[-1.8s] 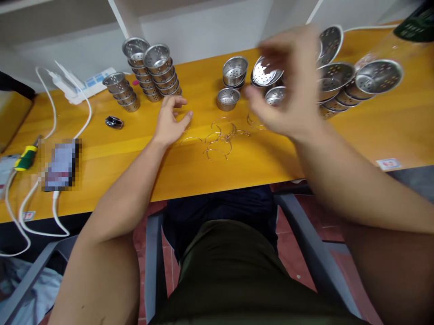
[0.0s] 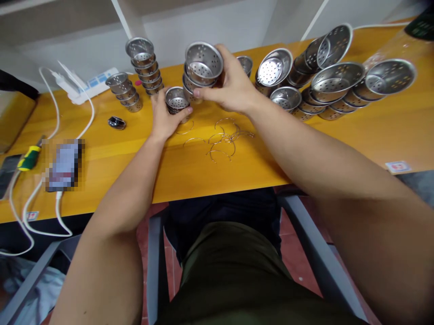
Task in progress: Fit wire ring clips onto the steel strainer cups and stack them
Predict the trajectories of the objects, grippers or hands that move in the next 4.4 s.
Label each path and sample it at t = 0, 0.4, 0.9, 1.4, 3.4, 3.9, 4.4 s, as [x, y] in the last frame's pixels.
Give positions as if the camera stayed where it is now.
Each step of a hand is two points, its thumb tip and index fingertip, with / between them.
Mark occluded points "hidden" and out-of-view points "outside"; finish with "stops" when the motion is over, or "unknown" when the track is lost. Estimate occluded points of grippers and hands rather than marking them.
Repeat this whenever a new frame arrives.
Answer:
steel strainer cup: hidden [221, 82] [207, 106] [210, 105] [212, 113] stops
steel strainer cup: hidden [212, 95] [200, 121] [195, 115] [199, 105] stops
steel strainer cup: hidden [205, 106] [197, 126] [191, 123] [182, 115] stops
short stack of strainer cups: [177, 99] [174, 94] [174, 91] stops
wire ring clip: hidden hidden hidden hidden hidden [224, 125] [228, 90]
left hand: [192, 106]/[172, 91] [183, 99]/[160, 81] [213, 132]/[200, 104] [213, 131]/[200, 110] [203, 133]/[193, 96] [202, 129]/[188, 93] [204, 129]/[192, 96]

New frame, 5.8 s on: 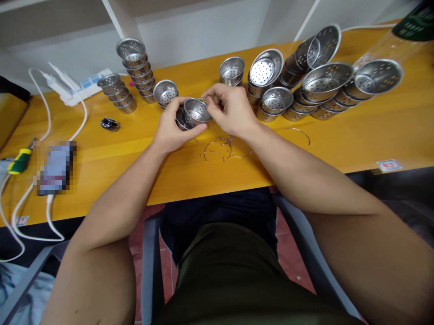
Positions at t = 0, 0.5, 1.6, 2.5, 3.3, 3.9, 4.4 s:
steel strainer cup: [196, 112] [197, 112] [195, 108] [185, 113] [195, 112] [195, 115] [190, 113]
steel strainer cup: [183, 120] [185, 120] [180, 117] [171, 119] [180, 122] stops
wire ring clip: [203, 102] [203, 102] [227, 88] [205, 105] [202, 102] [198, 109] [194, 108]
left hand: [205, 134]/[193, 103] [205, 135]/[194, 101] [203, 129]/[190, 97] [192, 133]/[180, 104] [202, 133]/[193, 103] [212, 136]/[197, 103] [207, 131]/[194, 103]
right hand: [204, 101]/[197, 103] [195, 112]/[196, 95] [211, 86]/[221, 74] [197, 110]/[205, 109] [193, 109]/[202, 110] [190, 108]/[197, 111] [190, 121]/[203, 115]

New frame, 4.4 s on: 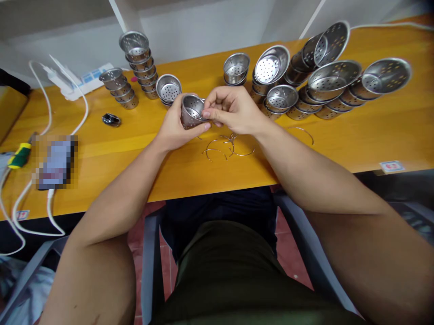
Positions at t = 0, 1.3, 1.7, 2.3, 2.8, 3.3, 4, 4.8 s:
steel strainer cup: [205, 110] [205, 110] [205, 110] [205, 110] [205, 110] [197, 111] [195, 100] [193, 100]
steel strainer cup: [193, 110] [190, 104] [196, 106] [230, 75] [230, 89] stops
wire ring clip: hidden hidden hidden hidden hidden [217, 122] [218, 120] [214, 103]
left hand: [209, 128]/[197, 100] [203, 125]/[190, 88] [205, 126]/[191, 86] [200, 121]/[191, 91] [200, 128]/[202, 113] [203, 123]/[198, 119] [205, 120]/[181, 74] [199, 123]/[178, 79]
right hand: [193, 117]/[206, 111] [198, 120]/[190, 117] [194, 122]/[190, 80] [228, 92]/[228, 60] [224, 97]/[228, 97] [226, 120]/[218, 122] [226, 113]/[220, 115] [214, 122]/[214, 120]

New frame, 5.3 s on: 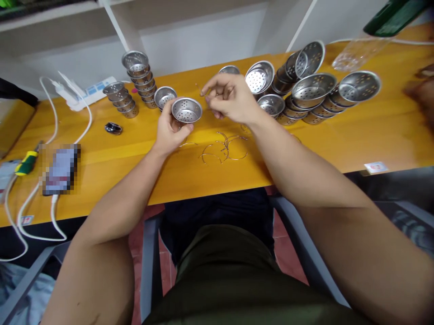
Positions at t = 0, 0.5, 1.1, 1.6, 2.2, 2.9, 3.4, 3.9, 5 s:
steel strainer cup: [186, 112] [191, 112] [192, 114] [193, 118] [189, 118] [188, 116] [186, 111] [196, 102] [223, 95]
steel strainer cup: [164, 126] [164, 126] [164, 126] [164, 126] [164, 126] [164, 126] [164, 126] [164, 126] [173, 124]
wire ring clip: [204, 97] [197, 102] [195, 105] [193, 111] [193, 115] [192, 114] [189, 109] hidden hidden
left hand: [190, 135]/[178, 100] [195, 134]/[185, 102] [195, 135]/[187, 102] [206, 138]/[196, 106] [196, 130]/[195, 112] [199, 135]/[192, 108] [194, 129]/[186, 101] unknown
right hand: [196, 103]/[204, 98] [192, 102]/[195, 104] [191, 105]/[196, 105] [189, 106]/[193, 111] [197, 122]/[198, 114] [186, 121]/[199, 113] [188, 114]/[195, 108] [191, 118]/[190, 90] [209, 99]/[200, 74]

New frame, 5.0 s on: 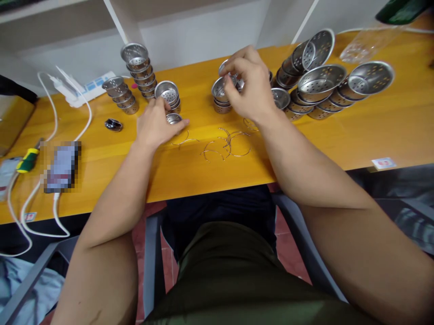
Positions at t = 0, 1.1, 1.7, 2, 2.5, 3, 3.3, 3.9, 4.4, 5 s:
steel strainer cup: [174, 120] [189, 108] [187, 107] [186, 109] [185, 114] [192, 111] [192, 113] [192, 114] [194, 114] [187, 115]
wire ring clip: hidden [216, 118] [203, 94] [199, 99] [200, 96] [201, 100] [196, 104] [197, 106] [198, 106] [193, 109]
left hand: [185, 125]/[170, 112] [199, 128]/[184, 98] [197, 125]/[182, 96] [197, 127]/[186, 97] [200, 130]/[186, 102] [200, 133]/[188, 96] [202, 137]/[190, 100] [204, 139]/[191, 101] [205, 143]/[193, 101] [196, 135]/[193, 105]
right hand: [210, 93]/[202, 67] [210, 122]/[210, 119] [197, 89]/[196, 91] [191, 100]/[192, 100] [193, 96]/[196, 100] [193, 98]/[200, 102] [191, 103]/[196, 105] [190, 101]/[195, 104] [188, 98]/[193, 101] [195, 117]/[201, 115]

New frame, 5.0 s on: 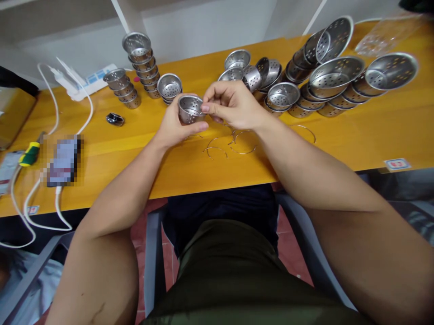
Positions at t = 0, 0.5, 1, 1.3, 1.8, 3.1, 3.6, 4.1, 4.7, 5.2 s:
steel strainer cup: [191, 109] [191, 107] [191, 106] [189, 103] [191, 104] [236, 51] [240, 50] stops
short stack of strainer cups: [170, 88] [170, 88] [170, 88] [170, 88] [170, 88] [171, 90] [169, 95] [160, 90] [173, 94] [182, 98]
wire ring clip: hidden hidden hidden hidden hidden [232, 133] [232, 133] [228, 130] [223, 128] [209, 105]
left hand: [200, 131]/[197, 100] [205, 131]/[195, 97] [205, 125]/[194, 96] [204, 121]/[190, 92] [203, 125]/[190, 90] [179, 100]/[162, 84] [178, 98]/[162, 87] [168, 94]/[161, 83] [187, 104]/[172, 78] [196, 113]/[184, 82]
right hand: [199, 111]/[205, 109] [191, 110]/[202, 110] [189, 108]/[199, 104] [196, 96]/[197, 91] [184, 127]/[182, 113] [240, 56]/[235, 49] [234, 135]/[226, 132] unknown

